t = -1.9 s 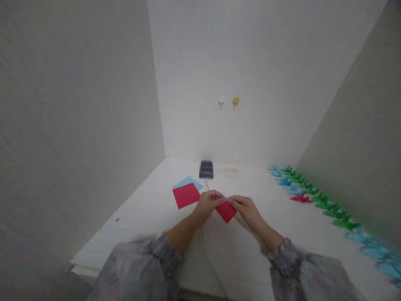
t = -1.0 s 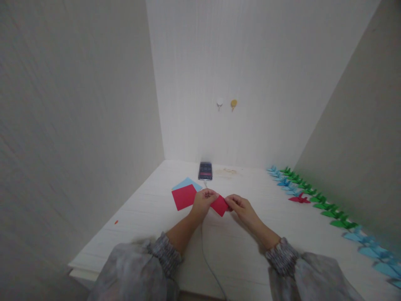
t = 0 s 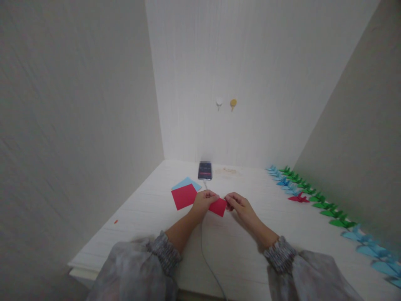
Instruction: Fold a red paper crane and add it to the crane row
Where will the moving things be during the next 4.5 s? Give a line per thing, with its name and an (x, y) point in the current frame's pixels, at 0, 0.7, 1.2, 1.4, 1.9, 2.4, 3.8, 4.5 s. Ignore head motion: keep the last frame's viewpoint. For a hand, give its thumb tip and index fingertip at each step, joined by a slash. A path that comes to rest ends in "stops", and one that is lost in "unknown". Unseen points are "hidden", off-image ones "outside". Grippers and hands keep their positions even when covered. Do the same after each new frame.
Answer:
folded red origami paper: (218, 207) (229, 205) (227, 207) (221, 208) (225, 210) (221, 209) stops
left hand: (220, 196)/(217, 198) (223, 195)/(228, 197) (223, 199)/(227, 199) (219, 198)/(224, 200) (223, 201)/(224, 208) (219, 199)/(218, 205) (221, 202)/(222, 205) (224, 203)/(224, 205)
right hand: (227, 198)/(226, 202) (229, 199)/(226, 201) (228, 200)/(226, 203) (231, 196)/(228, 199) (230, 200)/(225, 199) (230, 206)/(224, 204) (225, 205)/(224, 205) (225, 204)/(226, 206)

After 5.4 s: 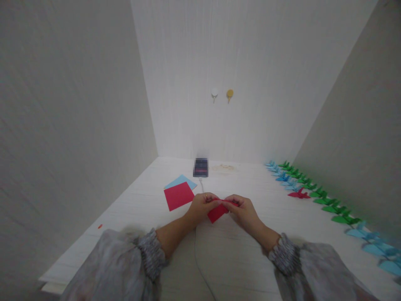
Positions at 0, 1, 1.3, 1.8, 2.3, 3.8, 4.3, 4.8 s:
folded red origami paper: (217, 211) (213, 201) (216, 206) (220, 210) (220, 209) (233, 209) (225, 200) (223, 207)
left hand: (221, 202)/(220, 204) (215, 193)/(214, 195) (220, 197)/(219, 199) (221, 200)/(221, 203) (220, 198)/(222, 203) (226, 206)/(227, 200) (223, 198)/(221, 196) (220, 198)/(222, 203)
right hand: (223, 203)/(224, 205) (238, 190)/(234, 194) (226, 198)/(225, 197) (226, 199)/(224, 204) (228, 196)/(228, 202) (227, 199)/(226, 194) (235, 191)/(229, 190) (227, 200)/(223, 196)

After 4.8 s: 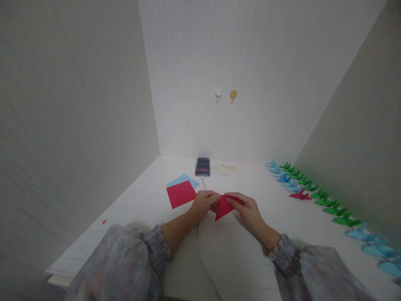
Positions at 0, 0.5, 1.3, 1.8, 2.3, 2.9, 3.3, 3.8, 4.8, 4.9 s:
right hand: (228, 200)/(225, 196) (230, 202)/(223, 198) (231, 199)/(224, 194) (226, 201)/(220, 202) (226, 202)/(222, 202) (229, 197)/(229, 197) (228, 199)/(228, 199) (229, 197)/(227, 200) (234, 192)/(230, 195) (229, 198)/(228, 198)

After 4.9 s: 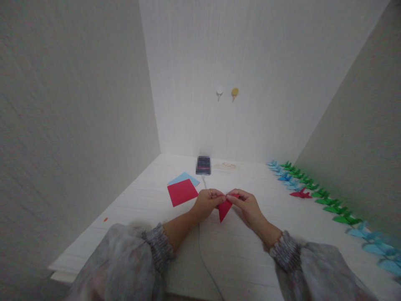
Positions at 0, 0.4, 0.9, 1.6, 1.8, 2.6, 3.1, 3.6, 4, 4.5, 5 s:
folded red origami paper: (224, 207) (224, 207) (222, 200) (225, 200) (225, 200) (225, 195) stops
left hand: (226, 197)/(225, 199) (227, 198)/(226, 199) (223, 193)/(221, 195) (222, 189)/(224, 196) (221, 187)/(224, 196) (225, 194)/(222, 189) (225, 194)/(222, 191) (224, 192)/(221, 190) (223, 192)/(221, 190) (223, 190)/(221, 189) (226, 194)/(221, 189)
right hand: (229, 197)/(229, 196) (229, 196)/(229, 198) (238, 187)/(238, 194) (228, 196)/(228, 198) (228, 196)/(227, 197) (226, 200)/(225, 195) stops

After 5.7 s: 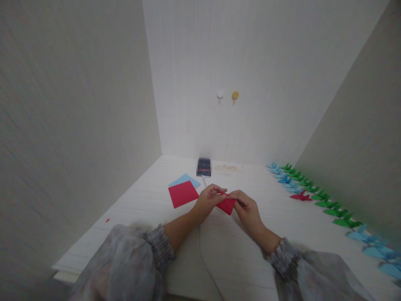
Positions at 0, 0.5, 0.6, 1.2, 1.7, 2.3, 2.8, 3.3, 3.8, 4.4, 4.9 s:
left hand: (226, 196)/(223, 192) (226, 199)/(218, 184) (225, 197)/(218, 183) (220, 188)/(214, 184) (224, 194)/(219, 186) (225, 195)/(222, 188) (229, 210)/(225, 200) (228, 201)/(225, 198) (226, 198)/(223, 186) stops
right hand: (233, 200)/(227, 199) (228, 198)/(227, 196) (228, 198)/(226, 198) (226, 199)/(226, 198) (229, 198)/(229, 197) (229, 197)/(229, 200) (232, 200)/(229, 205) (232, 198)/(229, 202) (231, 198)/(231, 198) (232, 196)/(232, 196) (232, 197)/(233, 191)

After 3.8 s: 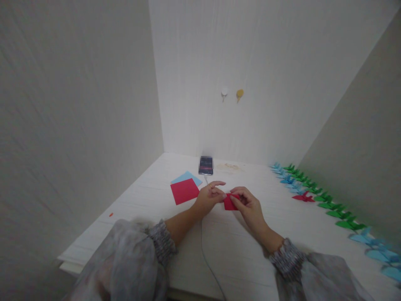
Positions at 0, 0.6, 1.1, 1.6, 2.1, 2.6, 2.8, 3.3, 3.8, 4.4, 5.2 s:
folded red origami paper: (231, 202) (231, 202) (230, 203) (227, 209) (226, 204) (224, 210) (227, 207) (231, 206) (228, 196) stops
left hand: (227, 196)/(225, 185) (226, 194)/(225, 183) (228, 196)/(224, 184) (227, 197)/(225, 187) (224, 193)/(217, 185) (225, 198)/(219, 188) (227, 199)/(220, 188) (230, 203)/(226, 192) (224, 196)/(226, 191) (228, 199)/(225, 194) (228, 199)/(222, 196)
right hand: (233, 196)/(232, 197) (234, 194)/(234, 195) (233, 195)/(235, 190) (230, 198)/(228, 193) (233, 197)/(231, 191) (225, 201)/(228, 204) (228, 198)/(232, 203) (230, 197)/(231, 199) (234, 197)/(231, 185) (232, 200)/(229, 195) (233, 200)/(233, 200)

